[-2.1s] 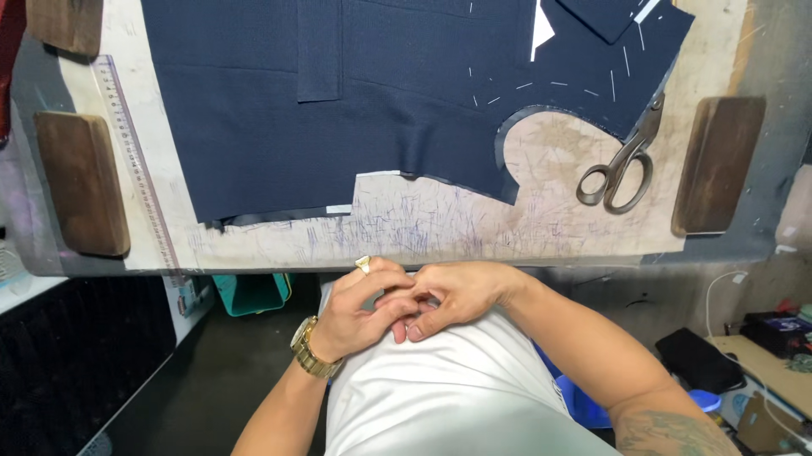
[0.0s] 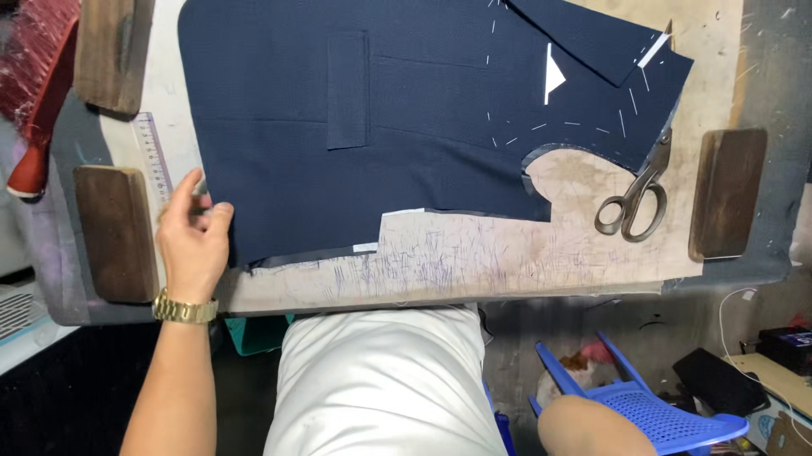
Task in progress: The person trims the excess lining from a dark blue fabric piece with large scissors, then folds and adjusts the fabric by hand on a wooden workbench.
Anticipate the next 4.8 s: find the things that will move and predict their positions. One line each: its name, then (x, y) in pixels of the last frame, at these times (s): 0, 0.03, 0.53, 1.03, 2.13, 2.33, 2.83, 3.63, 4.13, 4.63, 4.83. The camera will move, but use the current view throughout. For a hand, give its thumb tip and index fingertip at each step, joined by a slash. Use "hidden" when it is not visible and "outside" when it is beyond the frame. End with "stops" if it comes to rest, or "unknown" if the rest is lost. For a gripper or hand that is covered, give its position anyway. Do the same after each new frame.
dark blue lined jacket panel: (412, 111) (412, 110) (406, 123) (296, 202) (354, 127) (350, 130) (345, 125) (332, 134) (334, 138) stops
large metal tailor's scissors: (652, 171) (652, 171) (652, 171) (652, 171) (671, 139) (661, 147) (503, 222) (479, 221) (477, 220) (475, 226) (475, 226)
left hand: (219, 207)/(201, 174) (223, 208)/(207, 170) (113, 202)/(112, 176) outside (494, 266)/(499, 252) (453, 196)/(456, 181) (471, 199)/(461, 200) (467, 199)/(457, 200) stops
right hand: (513, 367)/(535, 327) (484, 341)/(507, 301) (503, 202)/(483, 167) (430, 270)/(433, 274) (612, 223)/(626, 211) (619, 218)/(639, 193) (504, 285)/(491, 274) (485, 284)/(478, 278) (484, 285)/(478, 281) (479, 289)/(477, 286) (480, 291)/(475, 282)

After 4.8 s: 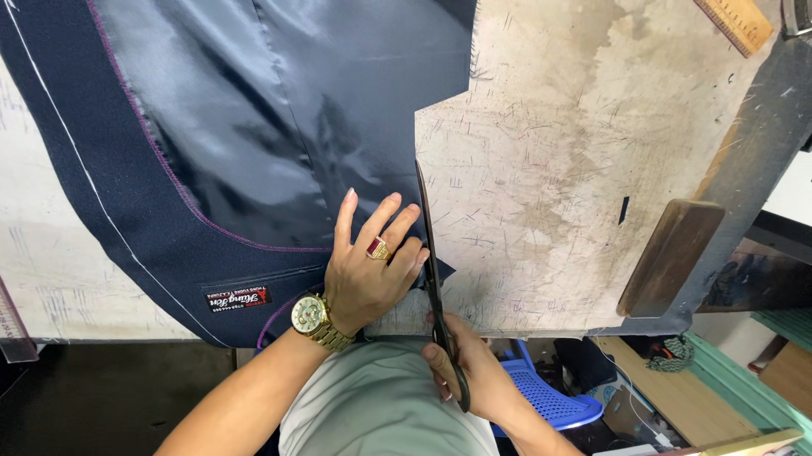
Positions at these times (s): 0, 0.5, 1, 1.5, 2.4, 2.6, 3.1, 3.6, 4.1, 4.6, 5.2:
large metal tailor's scissors: (435, 285) (433, 275) (429, 273) (429, 269) (424, 265) (422, 265) (421, 252) (415, 248) (414, 243) stops
left hand: (425, 246)/(413, 247) (423, 251)/(417, 245) (423, 249)/(414, 246) (417, 252)/(413, 245) (421, 249)/(413, 244) (416, 250)/(411, 245) (405, 254)/(408, 245) stops
right hand: (424, 346)/(417, 321) (423, 341)/(420, 317) (418, 338)/(418, 322) (419, 339)/(416, 318) (410, 333)/(411, 314) (409, 336)/(410, 317) (405, 325)/(410, 305) (399, 323)/(404, 305) (399, 322)/(403, 309) (398, 318)/(405, 302) (393, 317)/(399, 301)

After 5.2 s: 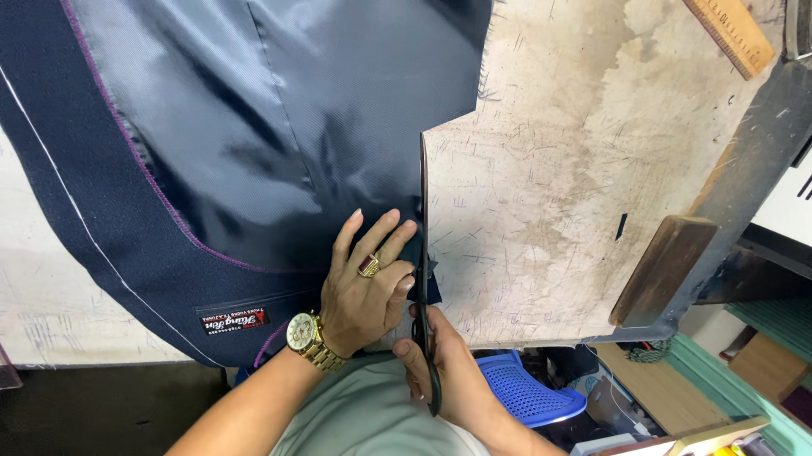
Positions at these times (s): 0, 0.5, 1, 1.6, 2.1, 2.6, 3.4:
dark blue lined jacket panel: (256, 174) (253, 173) (252, 170) (253, 168) (243, 163) (264, 183) (269, 183)
large metal tailor's scissors: (422, 272) (422, 272) (421, 273) (423, 277) (535, 260) (591, 143) (600, 95)
left hand: (406, 279)/(409, 268) (405, 280)/(410, 268) (406, 279)/(408, 267) (408, 279)/(409, 266) (454, 263)/(431, 245) (439, 179)/(434, 154) (441, 174)/(437, 152)
right hand: (394, 340)/(399, 319) (394, 340)/(398, 318) (393, 338)/(399, 323) (410, 347)/(403, 326) (560, 332)/(534, 298) (672, 192)/(621, 165) (683, 151)/(646, 116)

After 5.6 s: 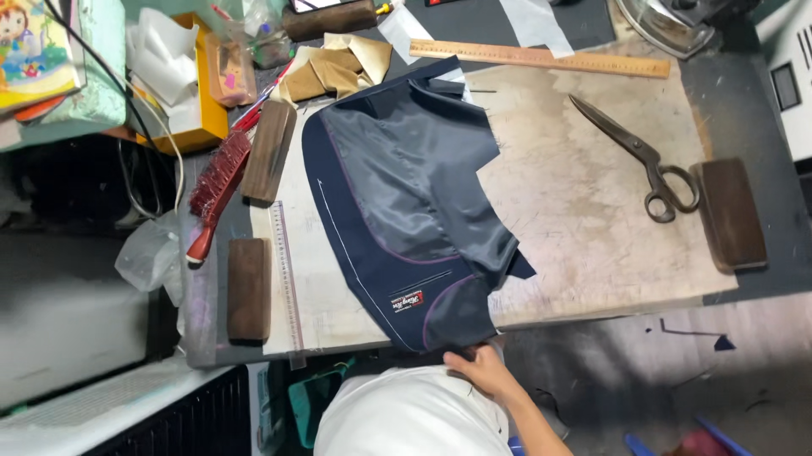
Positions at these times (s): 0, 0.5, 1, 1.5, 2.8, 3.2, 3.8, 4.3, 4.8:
dark blue lined jacket panel: (412, 222) (410, 219) (412, 229) (401, 225) (480, 288) (464, 261) (464, 176) (460, 183) (457, 189)
right hand: (445, 355)/(446, 341) (449, 347)/(449, 336) (489, 389)/(504, 359) (517, 360)/(516, 330) outside (655, 200)/(654, 216) (602, 110)/(614, 93) (588, 110)/(590, 102) (440, 102)/(434, 95)

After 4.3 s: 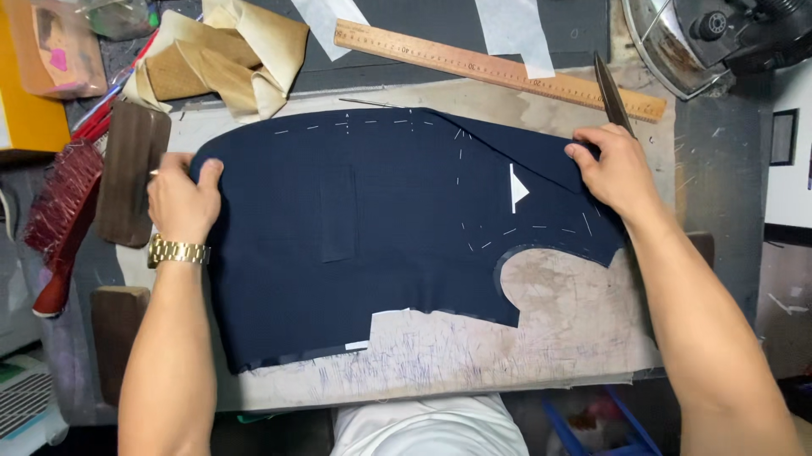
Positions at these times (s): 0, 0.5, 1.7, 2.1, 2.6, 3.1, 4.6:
dark blue lined jacket panel: (403, 222) (400, 226) (383, 237) (381, 237) (387, 234) (391, 237) (401, 210)
left hand: (215, 163)/(196, 163) (213, 241)/(196, 241) (209, 327)/(220, 327) (209, 301)/(210, 268) (238, 305)/(237, 284) (242, 352)/(245, 348) (398, 178)/(401, 138)
right hand: (568, 147)/(573, 135) (380, 124)/(373, 110) (248, 324)/(261, 300) (255, 316)/(274, 303) (257, 310)/(273, 299) (430, 323)/(423, 315) (450, 248)/(462, 230)

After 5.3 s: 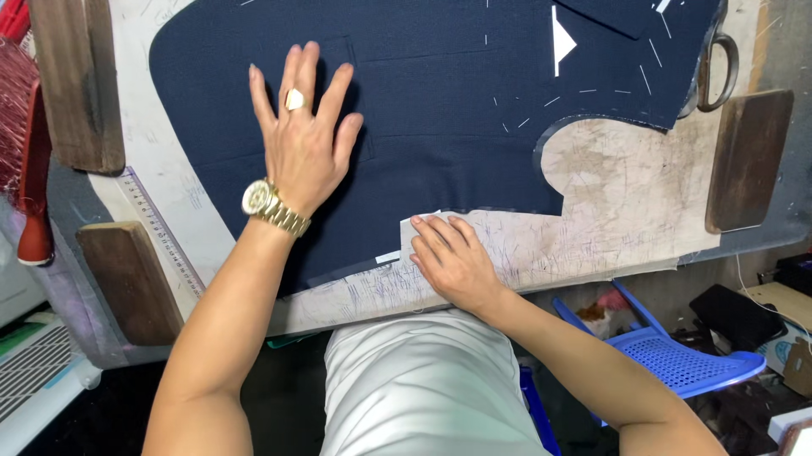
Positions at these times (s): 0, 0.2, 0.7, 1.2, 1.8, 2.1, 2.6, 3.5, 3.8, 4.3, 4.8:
dark blue lined jacket panel: (406, 95) (411, 94) (409, 97) (410, 94) (413, 94) (412, 95) (406, 106) (403, 118) stops
large metal tailor's scissors: (714, 19) (714, 19) (714, 19) (714, 19) (714, 19) (714, 19) (711, 37) (707, 60) (703, 145) (465, 313) (454, 305)
left hand: (357, 116)/(350, 69) (348, 158)/(337, 118) (335, 166)/(320, 127) (422, 201)/(426, 190) (433, 205)/(437, 194) (369, 198)/(376, 184) (368, 240)/(381, 222) (368, 211)/(394, 192) (373, 233)/(390, 220) (381, 238)/(398, 219) (379, 249)/(398, 217)
right hand: (410, 251)/(415, 238) (412, 250)/(415, 234) (422, 257)/(420, 247) (458, 213)/(455, 205) (457, 229)/(455, 223) (473, 198)/(476, 187) (444, 209)/(443, 203) (703, 88)/(704, 69) (681, 188)/(720, 164) (477, 375)/(460, 361) (449, 364)/(450, 351)

